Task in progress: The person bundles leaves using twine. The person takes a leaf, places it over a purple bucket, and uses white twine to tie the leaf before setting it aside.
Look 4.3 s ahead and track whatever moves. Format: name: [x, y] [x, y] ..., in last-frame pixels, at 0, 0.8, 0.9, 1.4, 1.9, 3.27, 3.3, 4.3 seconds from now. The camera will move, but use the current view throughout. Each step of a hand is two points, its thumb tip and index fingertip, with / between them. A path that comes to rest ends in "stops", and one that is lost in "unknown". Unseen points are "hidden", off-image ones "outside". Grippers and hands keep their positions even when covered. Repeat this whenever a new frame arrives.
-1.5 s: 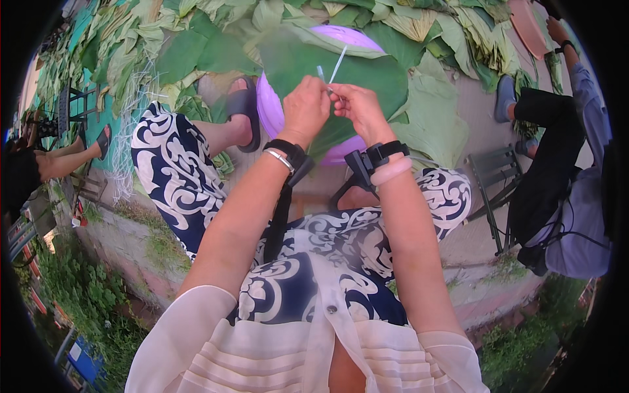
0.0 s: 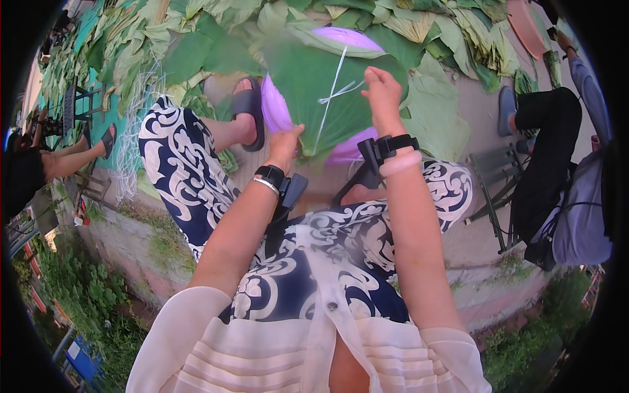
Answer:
green leaf bundle tied with twine: [332, 94] [331, 74] [331, 64] [141, 80] [152, 135] [206, 146] stops
left hand: [302, 124]/[298, 133] [304, 96]/[310, 95] [294, 81]/[300, 79] [79, 131]/[84, 117] [135, 176]/[134, 169] [203, 182]/[212, 179] [200, 183]/[209, 180] [135, 103]/[125, 70]
right hand: [368, 69]/[366, 66] [440, 60]/[427, 53] [458, 71]/[444, 62] [486, 118]/[476, 107] [471, 102]/[464, 95] [463, 102]/[457, 97] [455, 98]/[449, 93] [473, 191]/[467, 182]

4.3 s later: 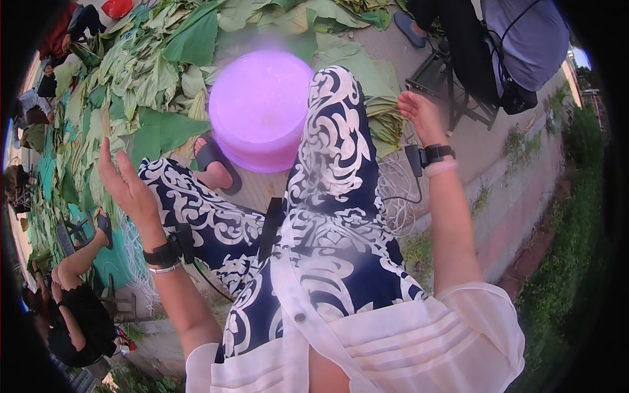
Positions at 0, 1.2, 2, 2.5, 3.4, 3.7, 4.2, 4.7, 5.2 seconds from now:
white twine strand: hidden [368, 174] [359, 137] [384, 133] [414, 68] [383, 71] [286, 93] [230, 125] [204, 164]
left hand: [120, 152]/[106, 136] [119, 137]/[119, 134] [121, 138]/[121, 136] [121, 137]/[123, 134] [123, 143]/[124, 140] [125, 143]/[124, 139] [333, 130]/[334, 109] [180, 113]/[208, 98] [79, 194]/[83, 170]
right hand: [412, 93]/[403, 92] [372, 169]/[373, 165] [362, 146]/[364, 142] [380, 145]/[381, 143] [441, 48]/[428, 39] [452, 12]/outside [324, 95]/[289, 82] [334, 165]/[320, 152] [400, 133]/[394, 134]

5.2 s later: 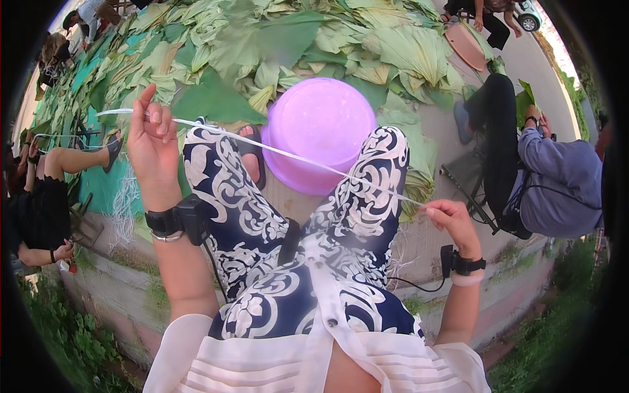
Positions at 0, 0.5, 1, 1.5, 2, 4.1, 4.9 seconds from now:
white twine strand: [280, 152] [267, 128] [283, 106] [313, 125] [317, 128] [326, 135] [328, 136]
left hand: [137, 101]/[156, 83] [97, 173]/[109, 152] [162, 169]/[179, 166] [302, 168]/[308, 175] [336, 190]/[340, 194] [288, 167]/[287, 162] [291, 167]/[290, 163]
right hand: [430, 207]/[424, 206] [440, 93]/[440, 100] [386, 10]/[387, 10] [372, 67]/[372, 62] [359, 88]/[359, 91] unknown

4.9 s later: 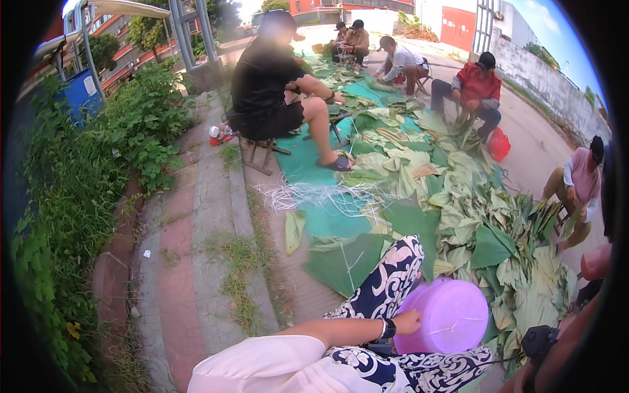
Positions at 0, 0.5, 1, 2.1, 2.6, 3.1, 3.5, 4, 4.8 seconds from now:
large folded green leaf: [468, 371] [468, 371] [468, 371] [468, 371] [468, 371] [468, 374] [475, 371] [515, 355] [512, 311]
left hand: [418, 320]/[418, 318] [417, 322]/[416, 320] [419, 324]/[418, 322] [405, 327]/[405, 324] [395, 325]/[394, 323] [393, 328]/[390, 326] [397, 331]/[395, 330] [405, 336]/[402, 335] [424, 335]/[422, 332]

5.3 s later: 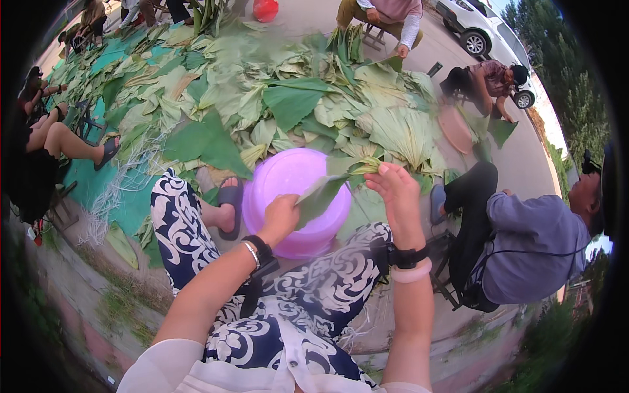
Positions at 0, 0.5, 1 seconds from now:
large folded green leaf: [332, 185] [277, 126] [299, 148]
left hand: [302, 208]/[299, 199] [211, 128]/[219, 107] [243, 162]/[251, 140]
right hand: [385, 165]/[380, 163] [361, 138]/[353, 137] [375, 143]/[355, 143]

